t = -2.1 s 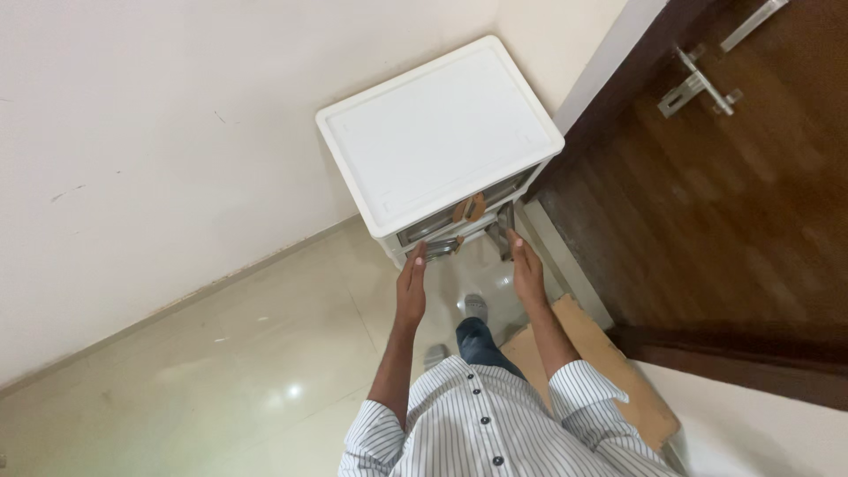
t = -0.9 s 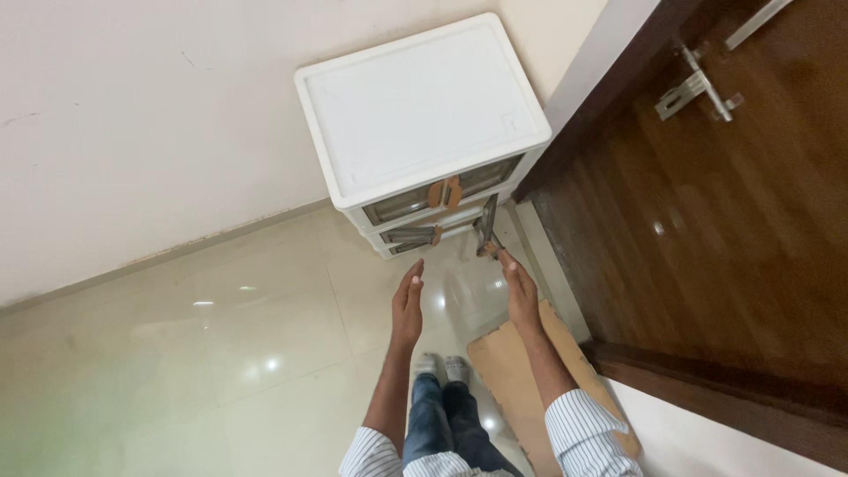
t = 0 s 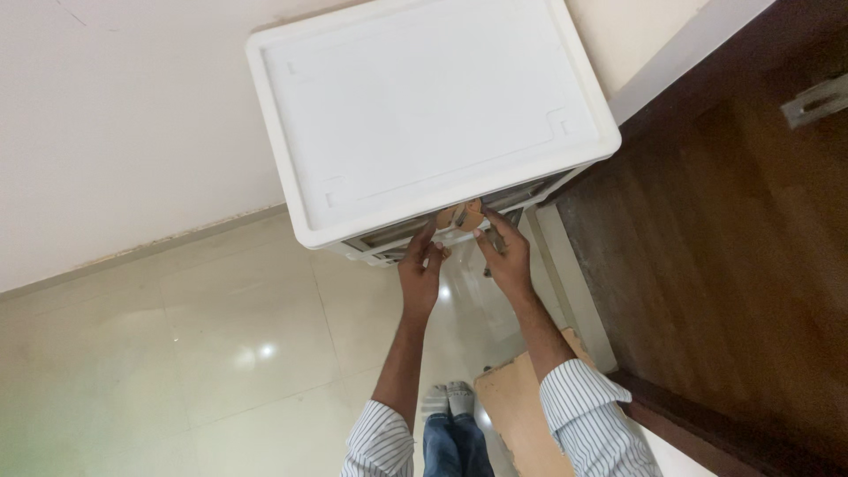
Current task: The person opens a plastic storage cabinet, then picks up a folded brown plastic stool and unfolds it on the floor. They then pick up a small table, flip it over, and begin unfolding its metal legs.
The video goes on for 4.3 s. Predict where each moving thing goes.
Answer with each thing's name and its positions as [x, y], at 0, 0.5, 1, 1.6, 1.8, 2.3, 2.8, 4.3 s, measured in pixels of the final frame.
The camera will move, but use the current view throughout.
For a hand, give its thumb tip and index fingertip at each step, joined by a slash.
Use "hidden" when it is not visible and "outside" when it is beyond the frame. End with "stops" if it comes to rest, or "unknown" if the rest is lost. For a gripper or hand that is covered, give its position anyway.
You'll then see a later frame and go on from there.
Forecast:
translucent cabinet door with orange handle: [510, 221] [510, 221] [510, 221] [510, 221] [510, 221] [510, 221] [484, 225] hidden
left hand: [438, 246]/[432, 223] [443, 234]/[438, 218] [444, 234]/[446, 226] [447, 236]/[444, 225] [439, 238]/[438, 227] [434, 262]/[437, 253] [433, 266]/[432, 256] [415, 270]/[409, 265]
right hand: [478, 234]/[485, 213] [480, 221]/[480, 211] [489, 224]/[486, 215] [492, 221]/[494, 215] [494, 226]/[496, 221] [498, 249]/[501, 243] [479, 257]/[481, 248] [451, 253]/[452, 242]

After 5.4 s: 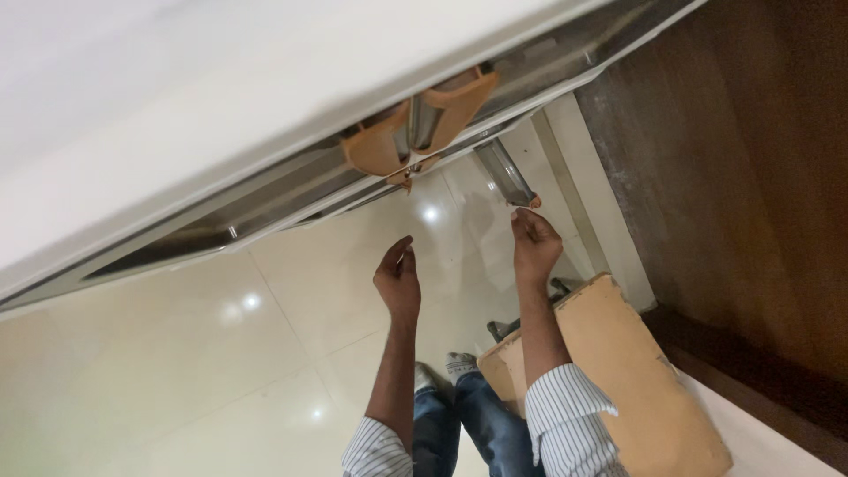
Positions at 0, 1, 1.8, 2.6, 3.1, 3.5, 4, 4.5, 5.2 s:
translucent cabinet door with orange handle: hidden [396, 218] [380, 231] [376, 228] [371, 228] [365, 226] [372, 221] [359, 182] [359, 182]
translucent cabinet door with orange handle: [506, 174] [484, 202] [462, 196] [462, 199] [468, 195] [460, 192] [463, 192] [447, 150] [447, 150]
left hand: [408, 248]/[410, 237] [423, 235]/[418, 223] [421, 225]/[416, 215] [421, 219]/[418, 218] [415, 214]/[411, 213] [408, 210]/[405, 208] [408, 211]/[410, 210] [389, 218]/[393, 206] [313, 304]/[344, 239]
right hand: [516, 217]/[520, 209] [487, 236]/[496, 228] [434, 210]/[438, 206] [429, 213]/[434, 213] [435, 205]/[441, 201] [432, 202]/[433, 197] [436, 200]/[438, 195] [458, 206]/[452, 201] [572, 225]/[527, 195]

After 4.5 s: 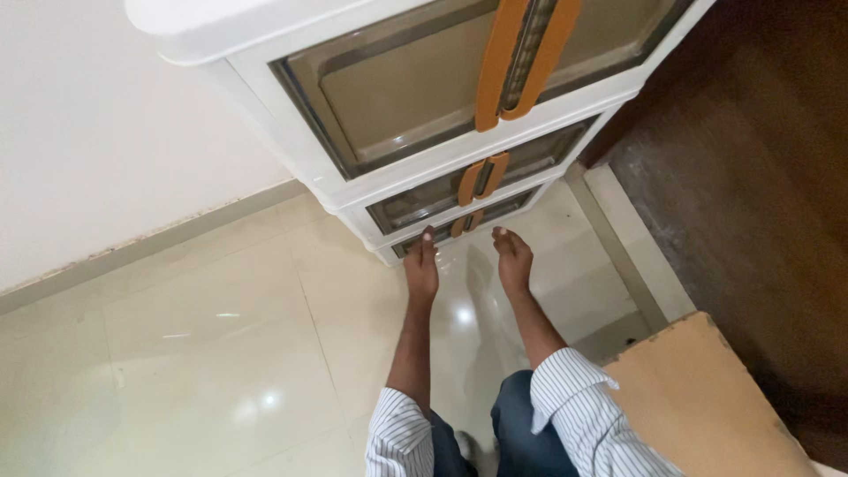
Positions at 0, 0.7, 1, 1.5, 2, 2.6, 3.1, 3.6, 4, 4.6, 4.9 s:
left hand: [426, 237]/[431, 229] [309, 104]/[363, 85] unknown
right hand: [502, 231]/[495, 229] [663, 75]/[591, 92] unknown

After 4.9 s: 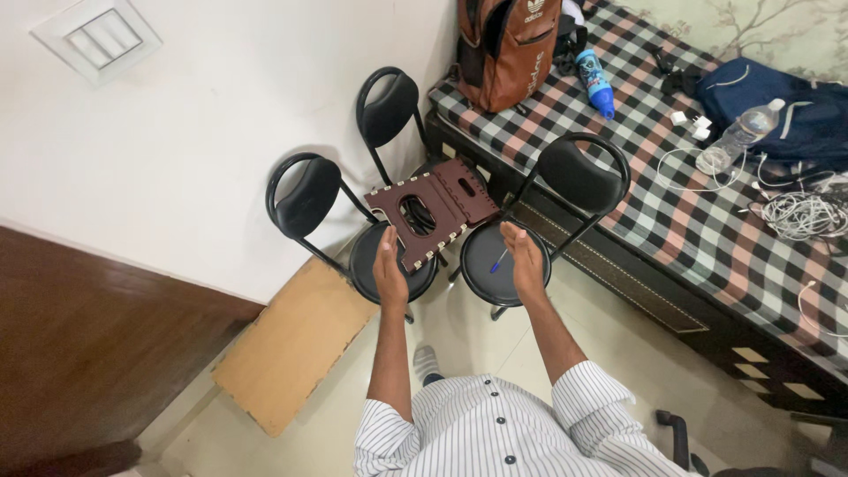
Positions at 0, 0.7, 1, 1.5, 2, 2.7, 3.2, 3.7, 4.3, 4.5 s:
brown plastic folding stool: [432, 211] [432, 211] [432, 211] [446, 201] [445, 208] [448, 214] [440, 213] [417, 210] [383, 248] [380, 273]
left hand: [384, 245]/[389, 228] [387, 223]/[392, 214] [391, 216]/[395, 210] [411, 222]/[410, 220] [427, 221]/[424, 217] [453, 225]/[443, 223] [433, 222]/[425, 226] [410, 231]/[406, 235] [389, 282]/[385, 288] [388, 305]/[388, 307]
right hand: [525, 233]/[507, 225] [510, 200]/[495, 199] [502, 185]/[490, 187] [505, 192]/[499, 195] [497, 206]/[501, 202] [503, 207]/[506, 202] [489, 205]/[488, 199] [460, 203]/[457, 186] [424, 246]/[415, 221] [426, 269]/[414, 244]

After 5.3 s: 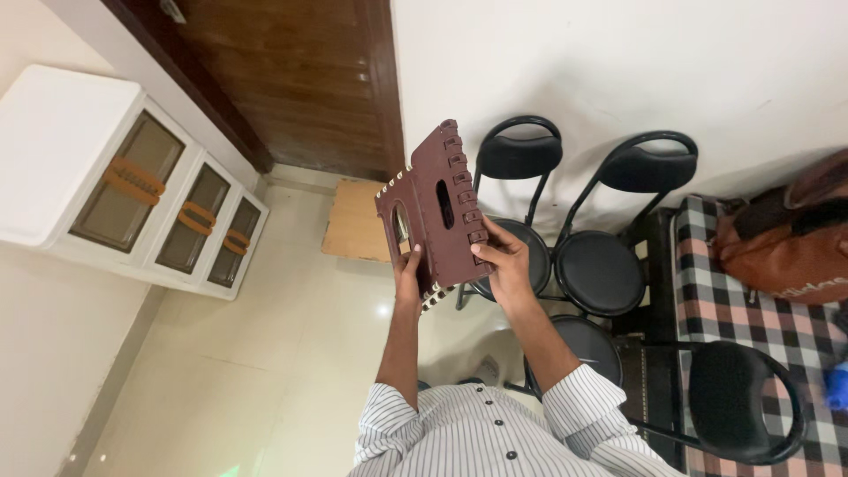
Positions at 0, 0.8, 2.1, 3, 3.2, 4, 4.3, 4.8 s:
brown plastic folding stool: [432, 216] [263, 283] [197, 364] [241, 364] [239, 364] [232, 376] stops
left hand: [416, 247]/[421, 251] [273, 318]/[281, 314] [220, 382]/[228, 375] [259, 379]/[263, 374] [258, 378]/[263, 368] [242, 383]/[235, 377] [244, 375]/[241, 373] [246, 373]/[243, 373]
right hand: [473, 247]/[480, 214] [278, 329]/[288, 287] [191, 393]/[188, 360] [247, 377]/[241, 361] [245, 377]/[236, 362] stops

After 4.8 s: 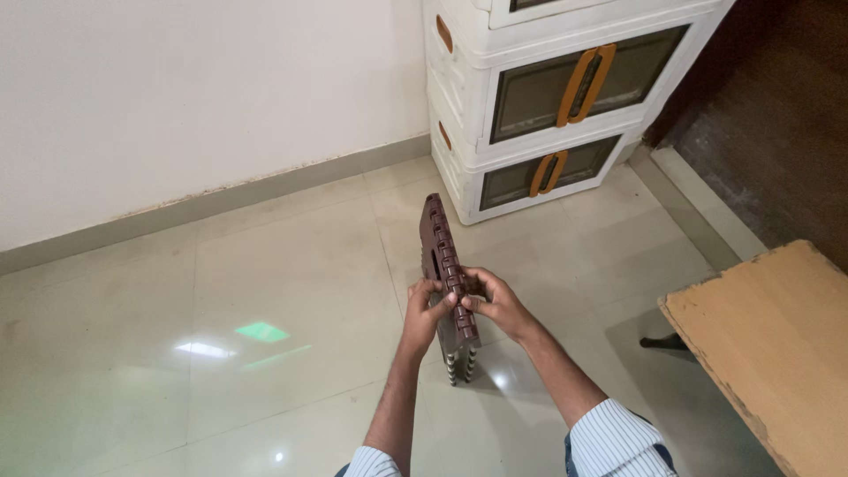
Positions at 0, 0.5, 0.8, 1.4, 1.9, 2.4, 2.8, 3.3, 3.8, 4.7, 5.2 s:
brown plastic folding stool: [448, 278] [448, 279] [444, 279] [442, 278] [442, 281] [444, 290] [446, 287] [446, 286] [448, 287] [449, 293] [447, 296]
left hand: [455, 297]/[444, 291] [457, 302]/[445, 294] [456, 304]/[441, 296] [447, 306]/[436, 298] [446, 311]/[431, 300] [443, 310]/[428, 304] [447, 309]/[431, 306] [427, 289]/[407, 289] [430, 297]/[406, 291] [430, 308]/[411, 293] [420, 309]/[408, 287]
right hand: [462, 300]/[456, 271] [463, 306]/[458, 275] [462, 311]/[458, 277] [458, 312]/[453, 274] [461, 313]/[454, 277] [462, 322]/[458, 282] [464, 319]/[462, 280] [471, 282]/[475, 282] [470, 286]/[483, 276] [472, 293]/[478, 270] [478, 294]/[470, 253]

